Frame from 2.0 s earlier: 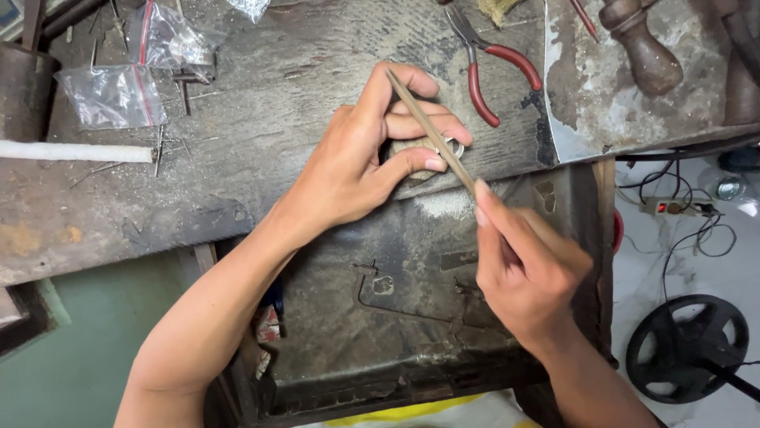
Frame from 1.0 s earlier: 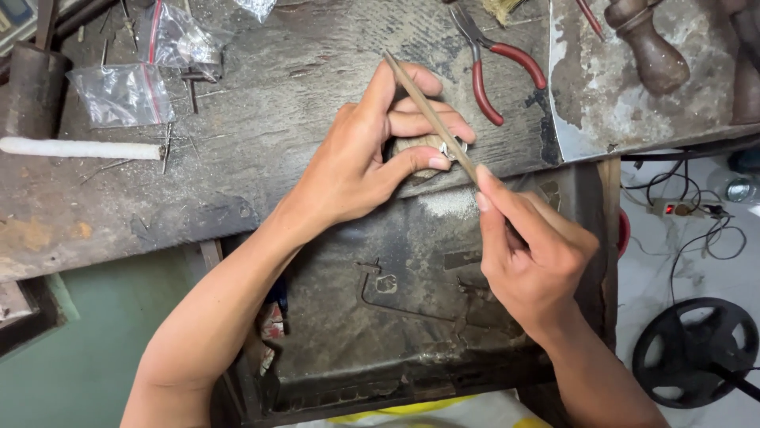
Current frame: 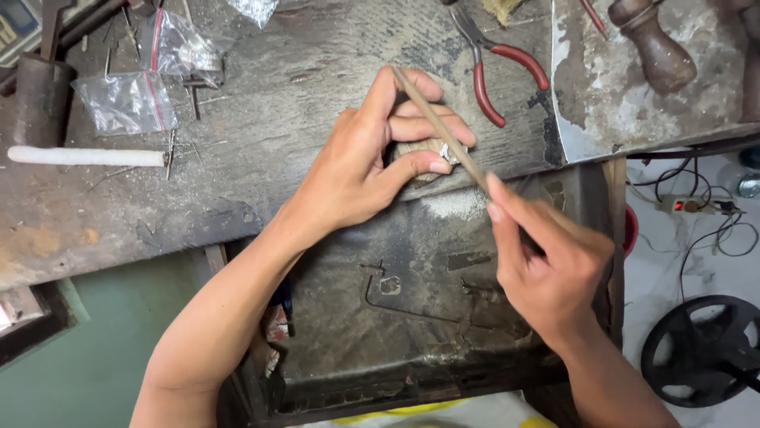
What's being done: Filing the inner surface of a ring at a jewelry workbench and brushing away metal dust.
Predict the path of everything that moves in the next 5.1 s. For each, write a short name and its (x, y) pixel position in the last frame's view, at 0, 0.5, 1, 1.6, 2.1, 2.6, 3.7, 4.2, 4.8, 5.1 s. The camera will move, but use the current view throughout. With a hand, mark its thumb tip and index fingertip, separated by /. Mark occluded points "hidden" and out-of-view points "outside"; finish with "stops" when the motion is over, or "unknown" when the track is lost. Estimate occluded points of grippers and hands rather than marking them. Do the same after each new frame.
long metal hand file: (446, 136) (447, 148) (454, 162) (444, 143) (436, 128) (431, 122) (446, 148) (447, 151) (465, 176) (449, 156)
right hand: (494, 205)/(496, 182) (496, 213)/(497, 192) (502, 220)/(501, 201) (493, 205)/(495, 182) (490, 195)/(489, 173) (486, 188)/(484, 163) (499, 213)/(499, 197) (496, 218)/(496, 199) (508, 236)/(508, 219) (496, 221)/(495, 203)

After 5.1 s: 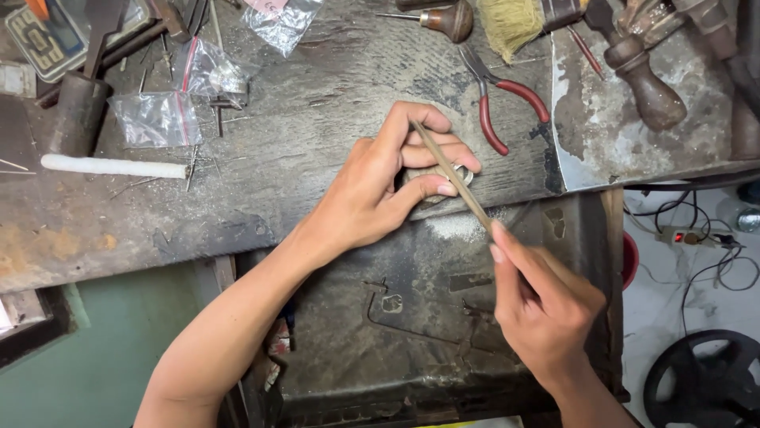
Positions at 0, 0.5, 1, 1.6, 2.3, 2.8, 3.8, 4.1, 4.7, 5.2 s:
long metal hand file: (456, 181) (462, 190) (467, 196) (453, 176) (468, 196) (468, 197) (455, 177) (496, 185) (443, 157) (476, 209)
right hand: (499, 244)/(499, 226) (500, 252)/(504, 232) (502, 257)/(507, 237) (497, 237)/(497, 217) (510, 253)/(511, 236) (507, 254)/(513, 236) (501, 234)/(500, 217) (527, 253)/(532, 238) (490, 219)/(490, 203) (517, 261)/(520, 251)

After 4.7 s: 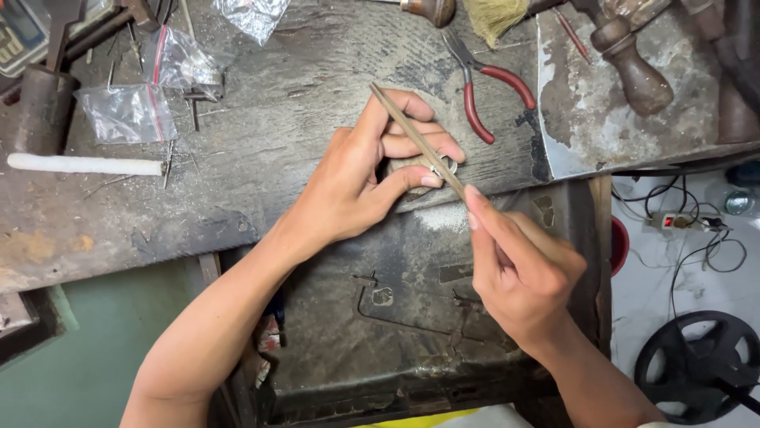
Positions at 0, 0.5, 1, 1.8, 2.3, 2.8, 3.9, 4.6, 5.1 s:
long metal hand file: (425, 147) (461, 199) (448, 183) (438, 169) (440, 171) (431, 154) (455, 205) (449, 194) (449, 184)
silver ring: (444, 168) (444, 162) (443, 163) (441, 166) (441, 167) (444, 169) (434, 174) stops
left hand: (442, 172)/(425, 122) (441, 170)/(424, 123) (440, 169)/(423, 122) (437, 172)/(421, 126) (436, 173)/(423, 122) (441, 174)/(426, 123) (417, 175)/(405, 146) (435, 185)/(423, 152) (424, 176)/(423, 162)
right hand: (475, 210)/(473, 193) (504, 251)/(506, 240) (491, 238)/(492, 223) (479, 235)/(481, 215) (481, 234)/(481, 213) (477, 215)/(475, 195) (474, 264)/(480, 244) (465, 264)/(473, 241) (468, 261)/(473, 238)

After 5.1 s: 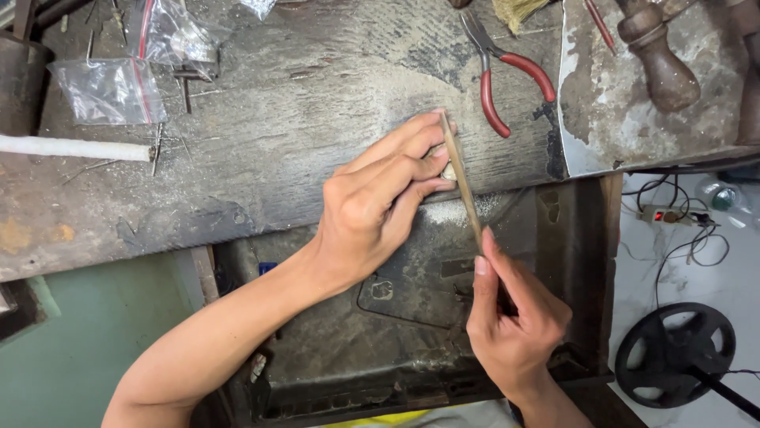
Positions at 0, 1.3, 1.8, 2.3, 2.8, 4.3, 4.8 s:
long metal hand file: (463, 181) (462, 177) (488, 175) (465, 184) (459, 165) (463, 176) (461, 166)
silver ring: (450, 171) (454, 175) (463, 183) (454, 177) stops
right hand: (480, 262)/(487, 239) (488, 253)/(493, 229) (506, 251)/(510, 223) (486, 255)/(490, 233) (487, 239)/(489, 217) (493, 245)/(497, 222) (491, 243)/(496, 218)

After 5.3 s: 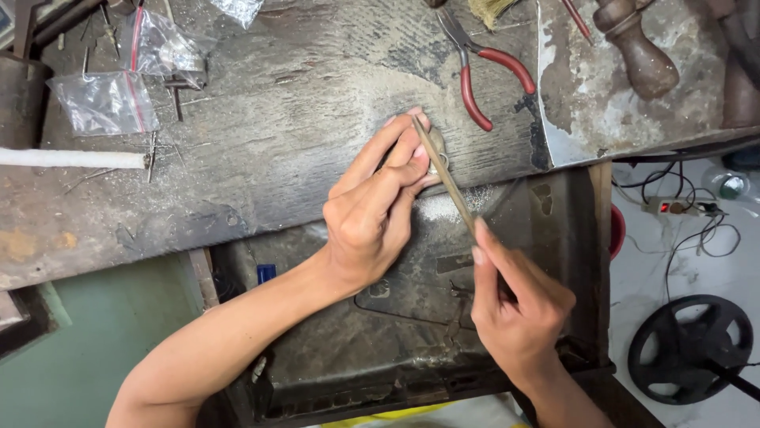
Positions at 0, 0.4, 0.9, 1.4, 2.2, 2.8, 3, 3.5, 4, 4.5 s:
long metal hand file: (446, 177) (446, 177) (448, 179) (444, 162) (442, 157) (447, 166) (442, 153) (446, 163) (443, 151) (447, 157)
left hand: (424, 169)/(422, 160) (425, 166)/(421, 160) (427, 165)/(423, 160) (426, 167)/(417, 178) (424, 164)/(414, 181) (430, 166)/(418, 175) (428, 165)/(419, 176) (428, 169)/(418, 174) (429, 169)/(418, 170) (427, 169)/(420, 161)
right hand: (477, 247)/(481, 224) (476, 246)/(480, 223) (477, 244)/(481, 222) (474, 230)/(478, 206) (476, 225)/(480, 202) (480, 231)/(484, 206) (480, 221)/(481, 199) (479, 232)/(482, 205) (479, 220)/(481, 194) (481, 231)/(484, 203)

